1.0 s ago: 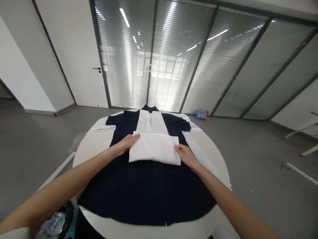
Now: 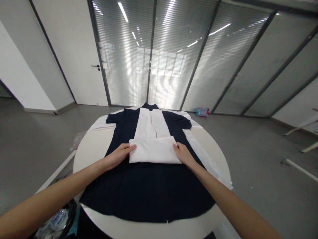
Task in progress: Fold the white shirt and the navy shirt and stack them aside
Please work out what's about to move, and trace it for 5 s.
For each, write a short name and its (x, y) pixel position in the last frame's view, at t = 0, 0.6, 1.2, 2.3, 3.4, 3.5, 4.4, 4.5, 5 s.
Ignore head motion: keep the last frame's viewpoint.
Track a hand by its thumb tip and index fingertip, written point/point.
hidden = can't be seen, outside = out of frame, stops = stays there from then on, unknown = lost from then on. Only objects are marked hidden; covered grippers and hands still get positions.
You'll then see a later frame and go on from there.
white shirt: (153, 138) (154, 137) (153, 139) (153, 138) (154, 138) (154, 139) (154, 139) (153, 139) (155, 145)
left hand: (138, 147)/(141, 149) (138, 153)/(131, 136) (138, 154)/(138, 147) (157, 154)/(157, 142) (154, 150)/(155, 141) (154, 153)/(153, 142) (151, 152)/(152, 141) (150, 146)/(151, 140) (146, 108)/(143, 109)
right hand: (174, 144)/(173, 150) (173, 144)/(173, 148) (173, 145)/(174, 146) (159, 150)/(159, 141) (153, 151)/(154, 141) (153, 154)/(155, 143) (169, 147)/(170, 135) (168, 142)/(168, 133) (159, 115)/(161, 111)

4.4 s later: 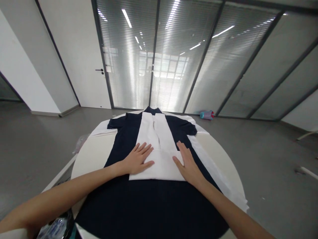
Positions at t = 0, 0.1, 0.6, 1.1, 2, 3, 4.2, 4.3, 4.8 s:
left hand: (153, 162)/(154, 148) (153, 155)/(154, 148) (148, 112)/(145, 114) (150, 115)/(147, 113) (149, 126)/(148, 124) (150, 133)/(150, 131) (143, 124)/(138, 121) (144, 122)/(140, 121) (148, 123)/(148, 122)
right hand: (173, 157)/(174, 143) (172, 150)/(171, 140) (162, 120)/(164, 115) (161, 118)/(164, 114) (167, 125)/(169, 127) (168, 135)/(170, 134) (166, 125)/(166, 123) (166, 124)/(166, 123) (164, 123)/(166, 123)

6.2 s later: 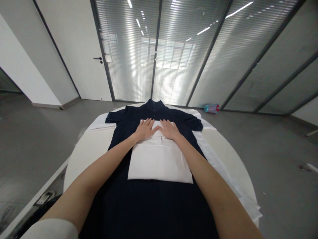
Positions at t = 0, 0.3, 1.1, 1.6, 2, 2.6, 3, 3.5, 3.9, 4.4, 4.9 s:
white shirt: (159, 149) (159, 150) (159, 168) (159, 171) (159, 172) (159, 165) (161, 168) (182, 163) (251, 149) (238, 152) (229, 153)
left hand: (157, 128)/(154, 121) (149, 122)/(146, 120) (134, 169)/(145, 171) (131, 176)/(137, 175) (157, 155)/(160, 143) (141, 149)/(138, 140) (138, 154)/(139, 126) (154, 132)/(151, 119) (162, 159)/(163, 143) unknown
right hand: (158, 127)/(161, 121) (168, 124)/(168, 121) (188, 172)/(179, 170) (183, 183)/(176, 178) (153, 152)/(154, 139) (169, 147)/(168, 143) (169, 151)/(171, 146) (183, 147)/(174, 134) (247, 138)/(241, 133) unknown

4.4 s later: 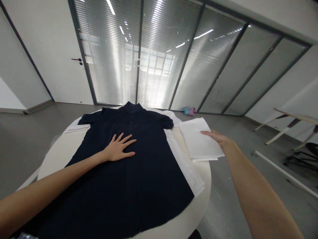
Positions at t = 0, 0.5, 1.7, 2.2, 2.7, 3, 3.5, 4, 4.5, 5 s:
navy shirt: (128, 161) (128, 161) (131, 155) (130, 154) (129, 154) (129, 153) (129, 153) (129, 153) (129, 156) (128, 158)

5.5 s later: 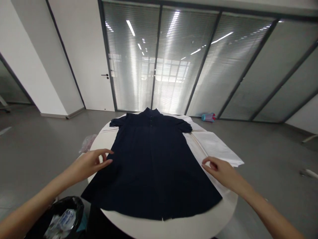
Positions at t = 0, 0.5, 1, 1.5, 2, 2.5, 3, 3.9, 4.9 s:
left hand: (112, 162)/(113, 154) (162, 147)/(164, 141) (162, 147)/(164, 141) (159, 137)/(160, 135) (159, 126)/(160, 125) (157, 127)/(158, 127) (162, 128)/(162, 127) (120, 119)/(116, 120) (131, 120)/(131, 120)
right hand: (203, 165)/(202, 166) (188, 123)/(193, 124) (187, 122)/(190, 123) (162, 130)/(161, 129) (166, 125)/(165, 127) (168, 124)/(169, 125) (161, 120)/(165, 119) (165, 122)/(167, 120) (142, 122)/(141, 119)

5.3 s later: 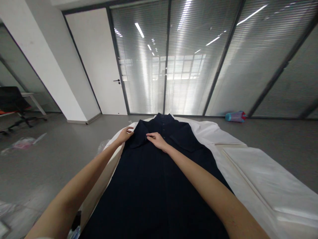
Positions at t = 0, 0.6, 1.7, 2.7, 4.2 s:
left hand: (134, 133)/(134, 129) (142, 124)/(140, 124) (150, 131)/(149, 126) (155, 122)/(159, 121) (162, 129)/(162, 125)
right hand: (146, 137)/(144, 135) (150, 142)/(148, 141) (143, 147)/(145, 141) (171, 128)/(168, 121) (162, 125)/(171, 122)

